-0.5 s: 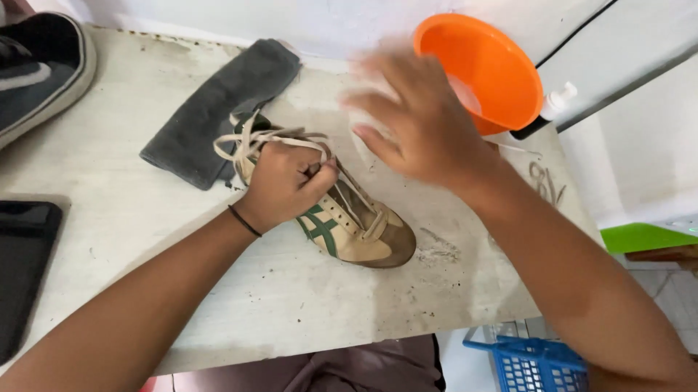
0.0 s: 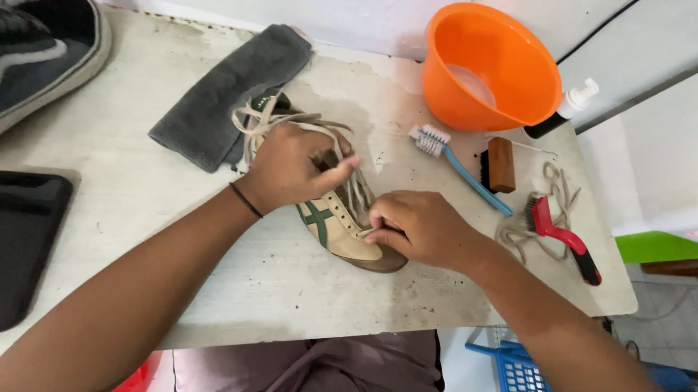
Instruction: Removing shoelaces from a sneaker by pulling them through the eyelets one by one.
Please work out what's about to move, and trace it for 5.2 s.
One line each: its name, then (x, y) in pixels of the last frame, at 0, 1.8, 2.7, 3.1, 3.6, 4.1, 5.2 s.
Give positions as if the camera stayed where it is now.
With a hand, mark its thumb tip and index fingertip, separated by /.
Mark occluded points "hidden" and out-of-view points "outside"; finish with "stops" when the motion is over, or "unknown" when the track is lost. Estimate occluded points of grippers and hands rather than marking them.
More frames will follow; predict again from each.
beige sneaker with green stripes: (322, 191) (325, 193) (336, 201) (339, 197) (339, 198) (335, 197) (334, 200)
beige shoelace: (333, 147) (410, 276) (432, 264) (420, 262) (418, 258) (421, 284) (406, 295)
left hand: (355, 151)/(315, 165) (351, 224)/(355, 225) (338, 254)/(328, 256) (341, 244)/(332, 247) (342, 253)/(333, 254) (331, 253)/(335, 246) (379, 309)/(374, 310)
right hand: (365, 238)/(379, 226) (445, 269)/(444, 258) (399, 195)/(416, 213) (389, 204)/(405, 216) (388, 200)/(403, 213) (350, 229)/(394, 232) (376, 302)/(387, 290)

